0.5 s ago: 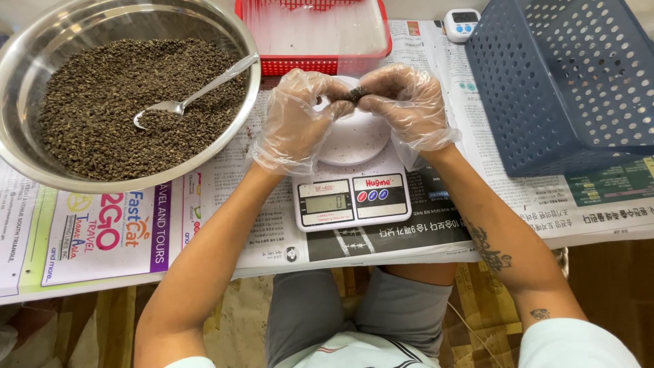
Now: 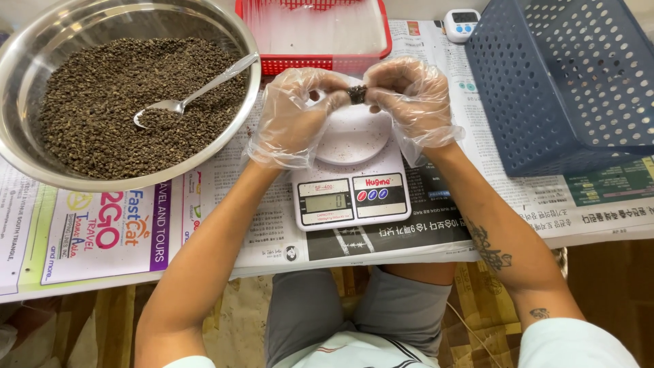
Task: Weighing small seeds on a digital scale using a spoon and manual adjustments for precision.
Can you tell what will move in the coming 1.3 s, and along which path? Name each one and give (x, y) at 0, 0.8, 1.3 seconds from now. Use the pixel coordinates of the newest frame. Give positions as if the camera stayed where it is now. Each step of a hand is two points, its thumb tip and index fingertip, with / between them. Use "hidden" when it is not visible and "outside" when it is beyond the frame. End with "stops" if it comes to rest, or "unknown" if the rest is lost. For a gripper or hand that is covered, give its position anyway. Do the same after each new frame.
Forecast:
small clear plastic bag of seeds: (357, 94) (426, 100) hidden
left hand: (348, 95)/(349, 88) (457, 31)/(469, 24) outside
right hand: (365, 94)/(371, 81) (420, 98)/(430, 92) unknown

